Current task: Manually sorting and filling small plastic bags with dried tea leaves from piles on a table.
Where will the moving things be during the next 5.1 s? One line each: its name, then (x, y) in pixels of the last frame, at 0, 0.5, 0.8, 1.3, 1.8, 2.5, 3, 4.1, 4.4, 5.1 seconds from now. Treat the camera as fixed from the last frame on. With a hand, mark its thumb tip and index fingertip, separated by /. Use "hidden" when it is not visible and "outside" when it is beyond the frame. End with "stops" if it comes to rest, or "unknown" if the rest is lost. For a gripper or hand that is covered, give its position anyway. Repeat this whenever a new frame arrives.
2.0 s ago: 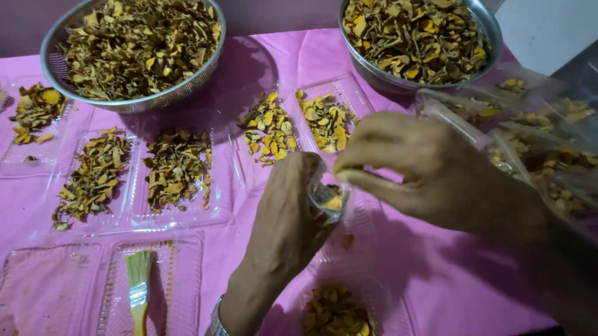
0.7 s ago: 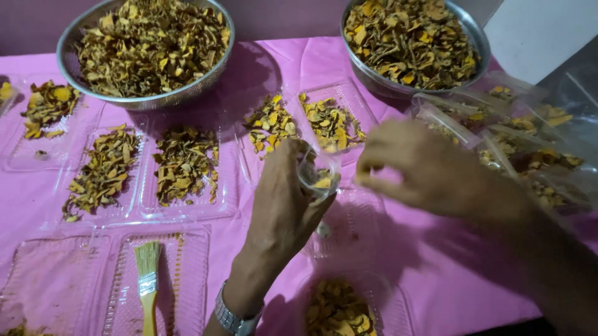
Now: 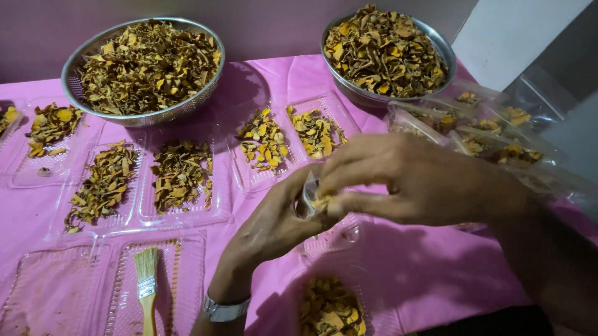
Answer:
small clear zip bag of dried leaves: (314, 199) (311, 212) (306, 196) (308, 194) (304, 184) (314, 170) (315, 174) (316, 176) (305, 178) (330, 152)
left hand: (345, 207)/(348, 173) (340, 223)/(355, 203) (310, 175)/(310, 154) (300, 165)/(303, 166) (290, 158)/(292, 160) (330, 182)/(322, 151) (331, 188)/(326, 170) (328, 186)/(330, 169) (310, 172)/(310, 168) (317, 179)/(319, 173)
right hand: (341, 207)/(323, 199) (345, 246)/(313, 226) (333, 199)/(315, 190) (327, 207)/(319, 200) (326, 185)/(317, 172) (336, 165)/(338, 157) (339, 168)/(341, 156) (339, 165)/(338, 155) (331, 176)/(324, 162) (363, 133)/(369, 128)

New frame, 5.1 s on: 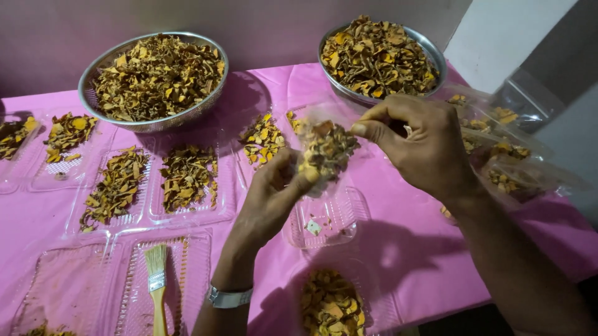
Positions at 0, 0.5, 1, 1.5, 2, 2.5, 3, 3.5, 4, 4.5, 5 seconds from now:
small clear zip bag of dried leaves: (326, 149) (383, 128) (464, 181) (470, 203) stops
left hand: (314, 174)/(317, 170) (317, 171)/(313, 146) (327, 173)/(329, 164) (301, 160)/(304, 172) (291, 174)/(293, 174) (50, 268)/(47, 275) (163, 310)/(153, 283) outside/(219, 335) outside outside outside
right hand: (355, 130)/(361, 126) (420, 111)/(422, 110) (418, 165)/(420, 159) (420, 218)/(419, 199) (377, 278)/(363, 253) (358, 282)/(356, 251) (365, 278)/(362, 256) (372, 277)/(368, 257) stops

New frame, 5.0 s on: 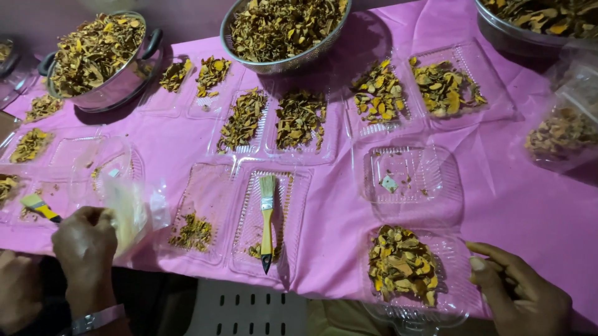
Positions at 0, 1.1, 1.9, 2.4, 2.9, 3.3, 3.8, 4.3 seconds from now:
small clear zip bag: (121, 207) (405, 245) (401, 241) (407, 245) (411, 240) (414, 215) (429, 207) (419, 235)
left hand: (109, 213)/(106, 212) (419, 237)/(394, 253) (417, 240)/(385, 255) (406, 230)/(388, 249) (424, 241)/(404, 261) (348, 218)/(343, 206) (375, 233)/(372, 240) (442, 262)/(430, 259)
right hand: (479, 263)/(476, 242) (387, 267)/(395, 222) (390, 265)/(384, 223) (424, 254)/(418, 208) (418, 241)/(419, 224) (462, 220)/(453, 209) (540, 217)/(529, 188) (433, 261)/(424, 246)

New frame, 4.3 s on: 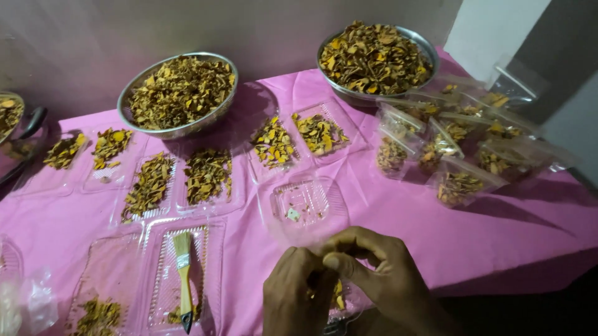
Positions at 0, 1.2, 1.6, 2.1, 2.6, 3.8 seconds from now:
small clear zip bag: (316, 245) (321, 227) (317, 220) (339, 223) (343, 234) (318, 163)
left hand: (335, 261)/(327, 262) (333, 251)/(329, 260) (343, 259)/(336, 280) (359, 272)/(326, 215) (318, 244)/(321, 214) (310, 173)/(296, 135)
right hand: (327, 261)/(322, 252) (334, 250)/(331, 230) (340, 240)/(352, 227) (346, 229)/(340, 218) (349, 232)/(334, 224) (321, 186)/(309, 153)

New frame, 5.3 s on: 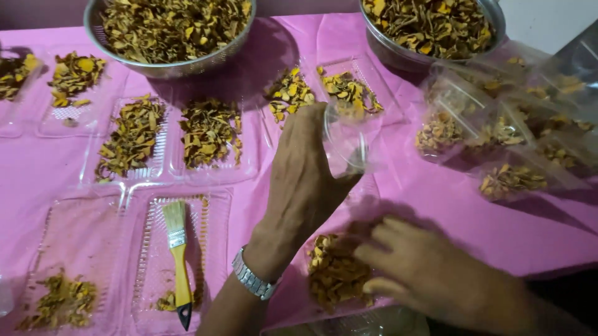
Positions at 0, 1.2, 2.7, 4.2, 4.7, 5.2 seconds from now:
left hand: (364, 160)/(330, 112) (365, 169)/(346, 126) (375, 170)/(342, 114) (372, 170)/(348, 129) stops
right hand: (364, 289)/(356, 261) (425, 197)/(421, 176) (346, 283)/(357, 271) (348, 271)/(346, 241) (346, 298)/(342, 267) (339, 270)/(343, 259)

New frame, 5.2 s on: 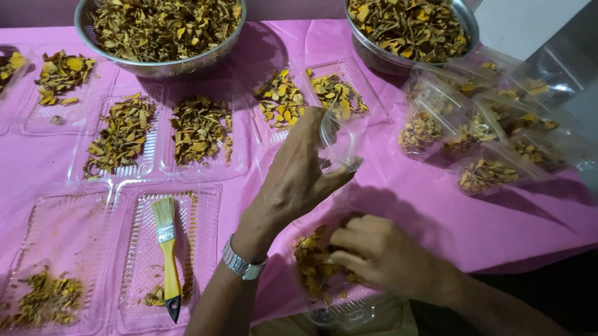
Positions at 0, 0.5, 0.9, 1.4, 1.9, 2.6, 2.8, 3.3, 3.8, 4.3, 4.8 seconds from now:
small clear zip bag: (338, 142) (340, 146) (343, 150) (332, 144) (329, 144) (331, 149) (332, 149) (330, 152) (334, 154) (333, 156) (328, 150)
handful of dried yellow-brown leaves: (338, 257) (381, 215) (370, 108) (349, 114) (331, 127) (334, 139) (337, 138) (333, 143) (337, 147) (336, 151) (330, 143)
left hand: (360, 160)/(339, 124) (362, 166)/(342, 132) (361, 169)/(339, 130) (339, 158)/(317, 126) (331, 163)/(313, 130) (332, 161)/(315, 131) (332, 162)/(317, 135) (326, 162)/(313, 140) (325, 156)/(319, 145) (327, 166)/(321, 148) (323, 158)/(316, 140)
right hand: (329, 261)/(333, 251) (394, 215)/(380, 197) (391, 94)/(387, 73) (369, 99)/(366, 85) (333, 110)/(333, 99) (340, 129)/(335, 118) (344, 125)/(341, 118) (344, 132)/(340, 128) (341, 139)/(340, 137) (337, 143)/(331, 141) (335, 136)/(327, 138)

